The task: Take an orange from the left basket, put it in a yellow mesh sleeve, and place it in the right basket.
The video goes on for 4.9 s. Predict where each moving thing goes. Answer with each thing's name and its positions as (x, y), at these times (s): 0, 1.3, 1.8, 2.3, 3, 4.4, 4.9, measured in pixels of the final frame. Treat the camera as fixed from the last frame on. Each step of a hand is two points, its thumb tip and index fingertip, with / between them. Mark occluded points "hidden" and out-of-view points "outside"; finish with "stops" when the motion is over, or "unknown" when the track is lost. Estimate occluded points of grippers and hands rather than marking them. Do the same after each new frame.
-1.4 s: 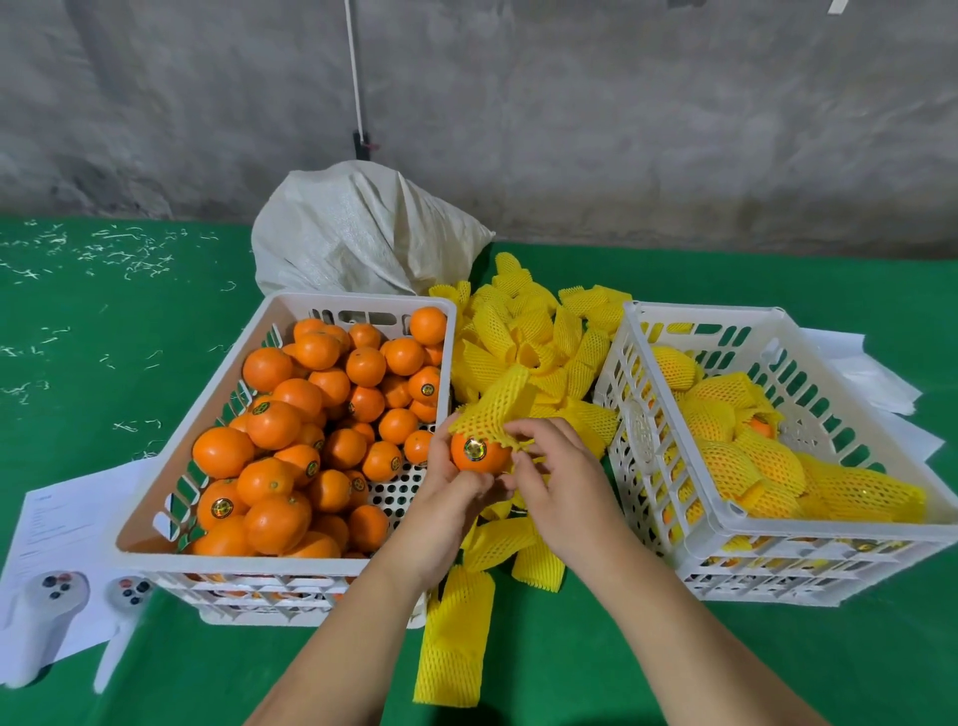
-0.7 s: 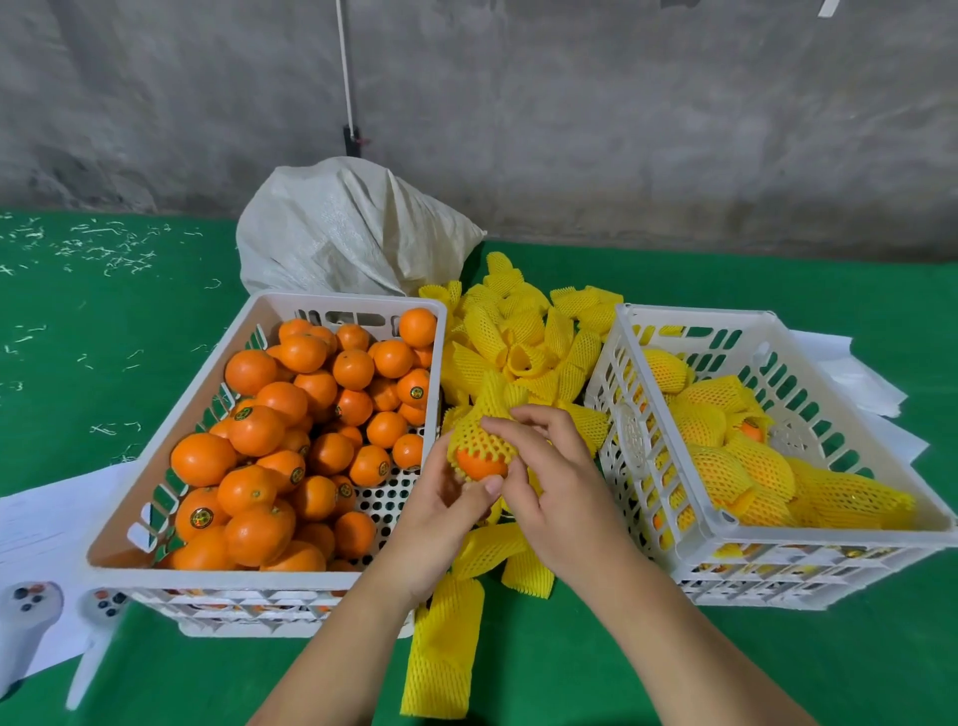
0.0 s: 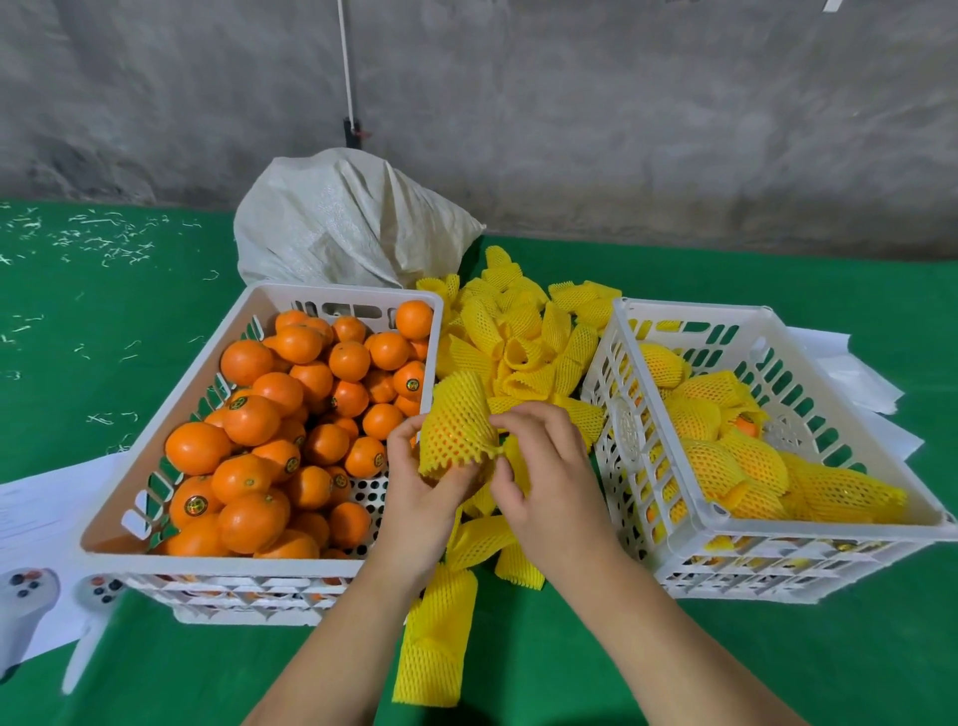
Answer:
orange: (458, 440) (682, 354) hidden hidden hidden hidden hidden
yellow mesh sleeve: (458, 424) (680, 345) (674, 371) stops
orange: (365, 457) (365, 457) (365, 457) (365, 457) hidden (490, 468) (448, 448)
yellow mesh sleeve: hidden hidden hidden (513, 457) (485, 423) (505, 420) (470, 408)
left hand: (476, 457)/(439, 416) (485, 437)/(491, 414) (444, 409)/(451, 393) (386, 529)/(414, 469) (393, 467)/(412, 430) (487, 458)/(495, 458) (487, 449)/(451, 404)
right hand: (500, 458)/(495, 422) (656, 360)/(725, 315) (539, 411)/(559, 361) (494, 513)/(494, 489) (506, 425)/(498, 413) (503, 434)/(509, 422) (493, 447)/(480, 431)

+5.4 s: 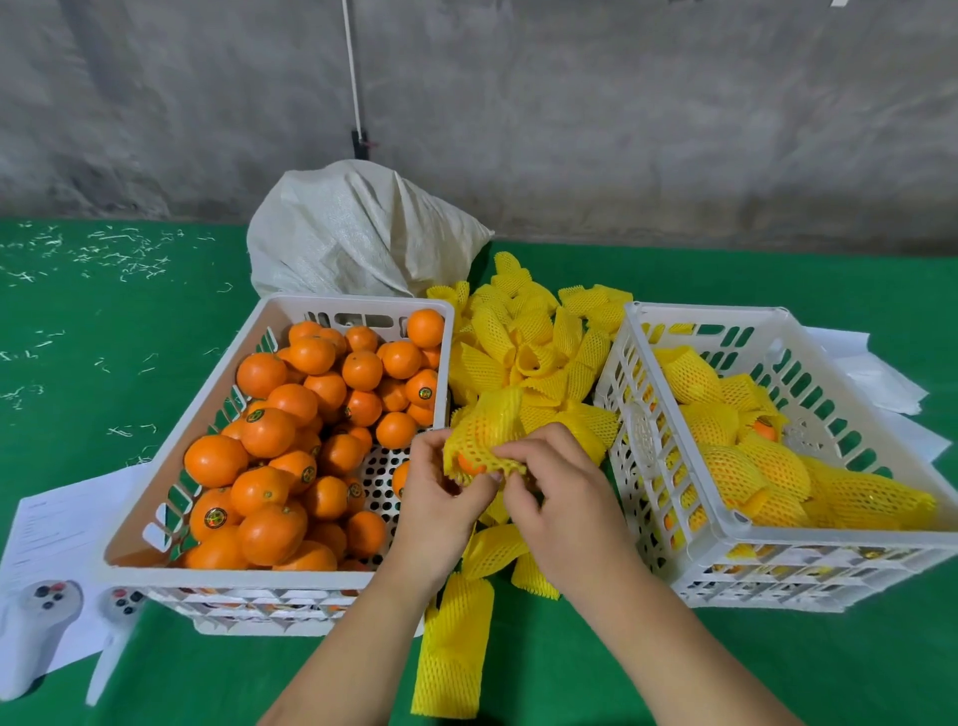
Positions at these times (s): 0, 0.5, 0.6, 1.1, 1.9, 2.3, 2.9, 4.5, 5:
orange: (476, 454) (483, 449) (475, 444) (575, 439) (762, 382) (762, 382) (762, 382) hidden hidden
yellow mesh sleeve: (486, 431) (485, 437) (475, 437) (575, 434) (764, 384) stops
bunch of yellow mesh sleeves: (533, 364) (533, 364) (533, 364) (533, 364) (533, 364) (533, 364) (533, 364) (520, 411) (513, 378)
left hand: (501, 470)/(473, 440) (494, 469)/(471, 430) (486, 472)/(457, 428) (523, 495)/(487, 422) (491, 455)/(490, 432) (513, 443)/(519, 425) (512, 421)/(517, 395) (472, 369)/(482, 360) (476, 364)/(486, 360)
right hand: (512, 469)/(498, 445) (521, 468)/(503, 447) (504, 483)/(498, 453) (546, 443)/(585, 385) (634, 443)/(676, 378) (531, 451)/(547, 395) (520, 431)/(532, 376) (513, 451)/(502, 387) (520, 369)/(524, 331)

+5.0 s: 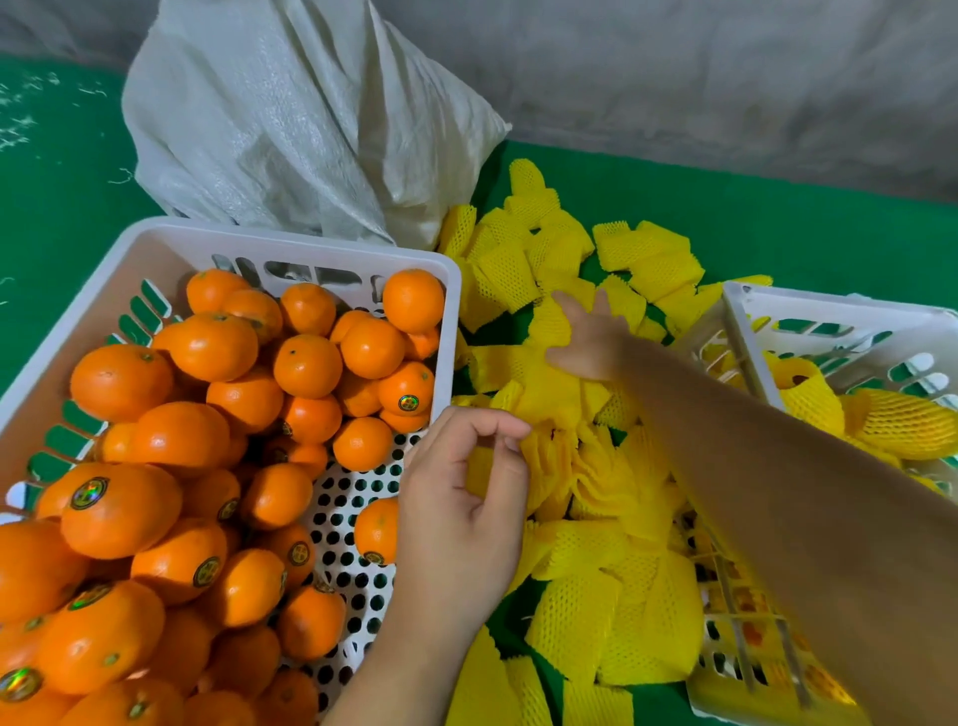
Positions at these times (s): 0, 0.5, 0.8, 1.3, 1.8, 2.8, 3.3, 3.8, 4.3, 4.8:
orange: (311, 621) (311, 621) (311, 621) (311, 621) (341, 634) (468, 691) outside outside outside (533, 680)
yellow mesh sleeve: hidden hidden hidden (570, 505) (512, 578) (562, 611) (582, 573) (559, 598) (576, 553) (508, 559)
bunch of yellow mesh sleeves: (584, 479) (559, 529) (580, 662) hidden hidden hidden hidden hidden hidden hidden
left hand: (511, 435)/(532, 431) (514, 440)/(536, 431) (512, 445)/(533, 437) (354, 582)/(350, 508) (331, 622)/(363, 518) outside/(473, 594) outside/(615, 705) outside/(551, 609) outside/(552, 648) (571, 717)/(495, 587)
right hand: (548, 360)/(556, 300) (519, 465)/(530, 430) (537, 505)/(531, 455) (564, 526)/(695, 441) (519, 622)/(581, 574) (598, 701)/(582, 636) (611, 641)/(633, 630) outside outside outside/(600, 716)

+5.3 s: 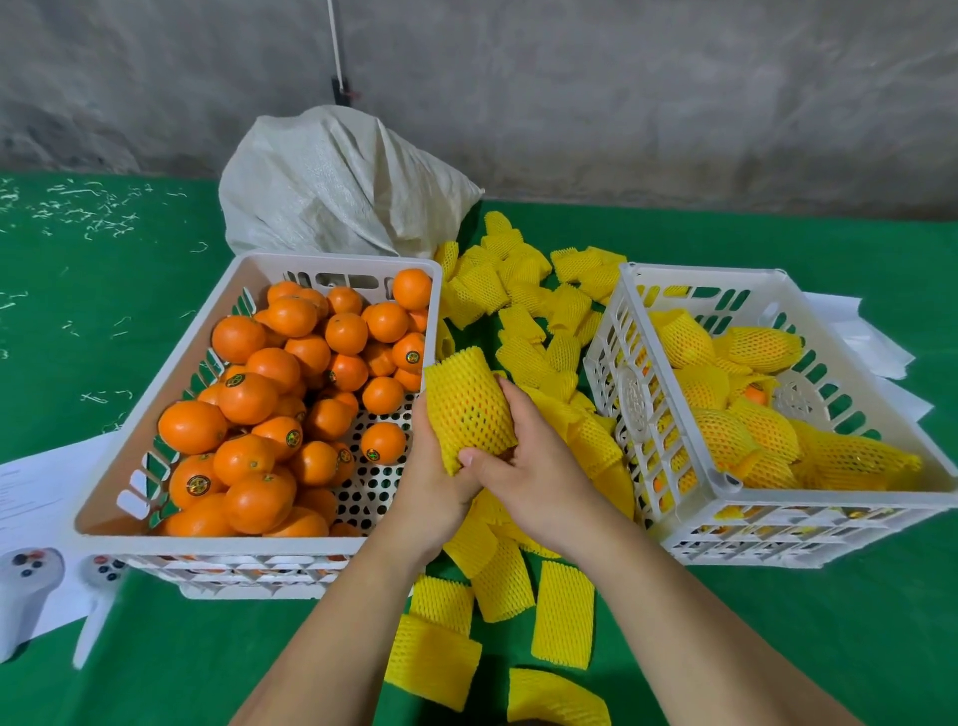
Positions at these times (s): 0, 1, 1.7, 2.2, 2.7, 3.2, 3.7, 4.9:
orange: (470, 415) (783, 379) (817, 400) stops
yellow mesh sleeve: (469, 409) (790, 372) (806, 400) stops
orange: (383, 443) (383, 443) (383, 443) (383, 443) (388, 385) (457, 446) (456, 441) (438, 423)
yellow mesh sleeve: hidden (519, 426) (519, 426) (486, 423) (473, 406) (494, 390) (496, 401) (448, 400)
left hand: (499, 449)/(453, 377) (431, 403)/(434, 390) (406, 395)/(406, 376) (387, 442)/(392, 378) (386, 416)/(398, 364) (489, 470)/(492, 424) (494, 461)/(462, 393) (460, 438)/(442, 403)
right hand: (458, 448)/(492, 369) (757, 365)/(830, 378) (578, 417)/(600, 369) (515, 408)/(508, 399) (503, 404)/(506, 387) (506, 402)/(514, 389) (507, 420)/(508, 407) (488, 442)/(480, 434)

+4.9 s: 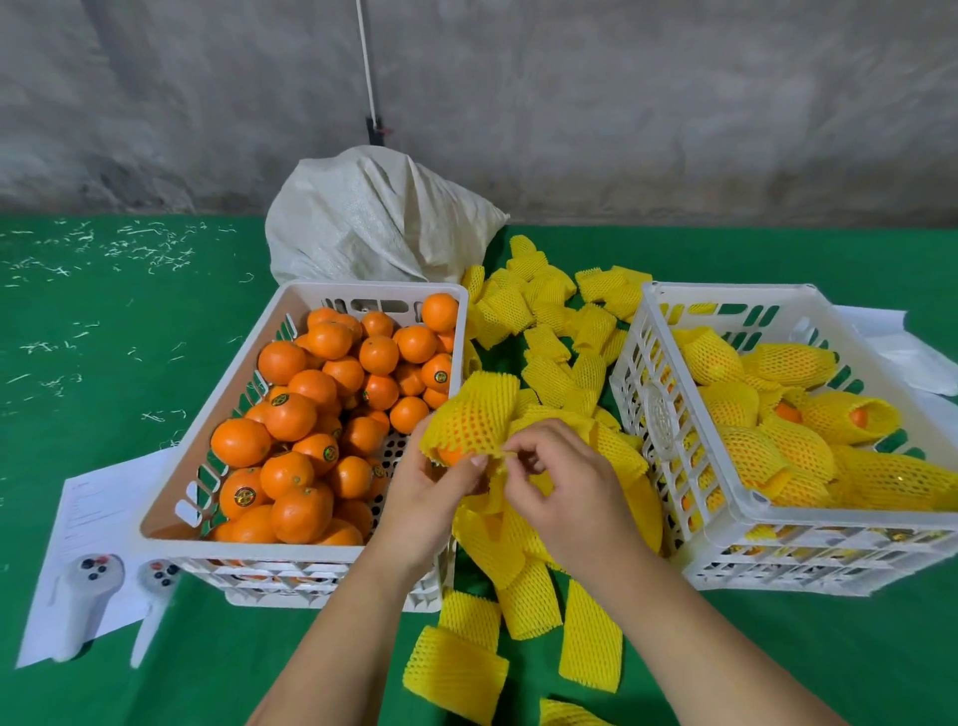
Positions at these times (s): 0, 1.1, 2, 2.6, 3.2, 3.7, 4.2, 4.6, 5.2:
orange: (463, 437) (473, 434) (729, 381) (713, 390) stops
yellow mesh sleeve: (473, 416) (474, 421) (729, 375) (727, 397) stops
orange: (352, 477) (352, 477) (352, 477) (352, 477) (352, 477) (404, 453) (487, 414) (493, 437) (487, 436)
yellow mesh sleeve: hidden hidden hidden hidden (513, 476) (495, 471) (514, 397) (528, 395) (518, 398)
left hand: (485, 452)/(468, 420) (498, 455)/(459, 410) (500, 449)/(506, 433) (471, 436)/(481, 428) (382, 526)/(388, 509) (376, 484)/(379, 459) (481, 390)/(496, 399) (487, 413)/(510, 416) (489, 424)/(482, 403)
right hand: (510, 456)/(503, 448) (511, 447)/(491, 430) (692, 394)/(767, 343) (629, 444)/(629, 396) (509, 454)/(512, 432) (527, 459)/(513, 430) (514, 411)/(526, 400) (524, 422)/(523, 411) (537, 427)/(533, 412)

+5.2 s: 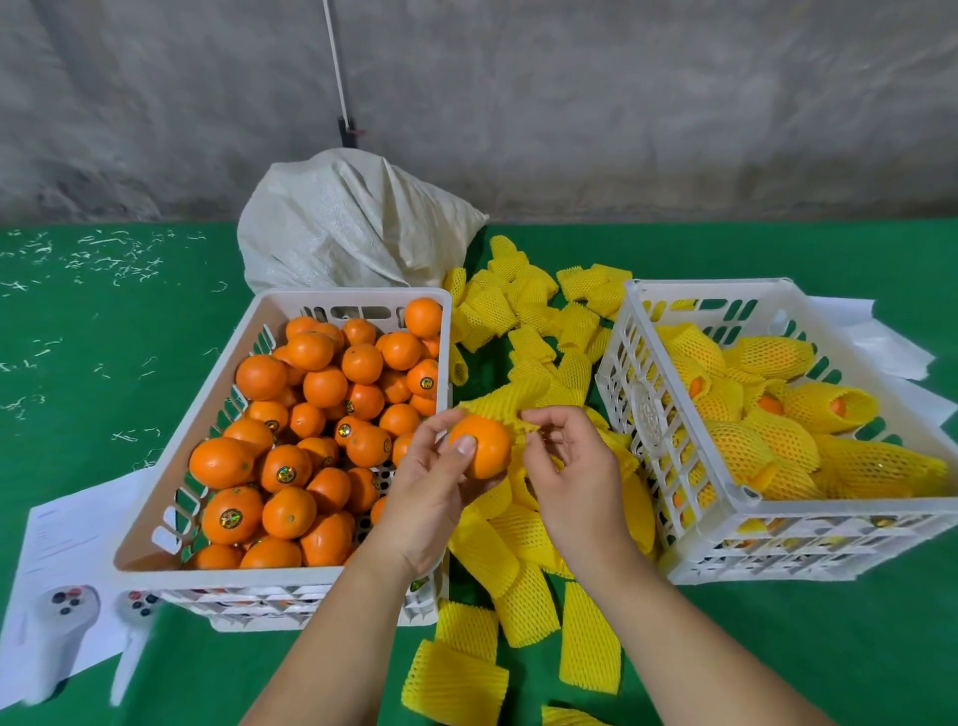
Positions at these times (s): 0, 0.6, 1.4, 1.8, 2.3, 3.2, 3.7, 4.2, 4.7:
orange: (479, 446) (497, 429) (501, 450) (497, 462) (520, 468) (491, 439) (502, 447) (593, 405) hidden
yellow mesh sleeve: (509, 406) (502, 402) (494, 426) (493, 440) (523, 435) (491, 419) (500, 439) (591, 399) (850, 412)
left hand: (481, 435)/(471, 411) (499, 455)/(479, 405) (510, 456)/(485, 416) (518, 466)/(485, 421) (531, 487)/(510, 427) (506, 453)/(468, 411) (510, 486)/(461, 399) (510, 469)/(506, 416) (473, 441)/(478, 417)
right hand: (529, 434)/(524, 419) (528, 425)/(523, 402) (531, 430)/(515, 406) (533, 440)/(521, 425) (555, 429)/(538, 414) (526, 442)/(509, 421) (471, 452)/(510, 399) (558, 408)/(617, 363) (717, 403)/(800, 361)

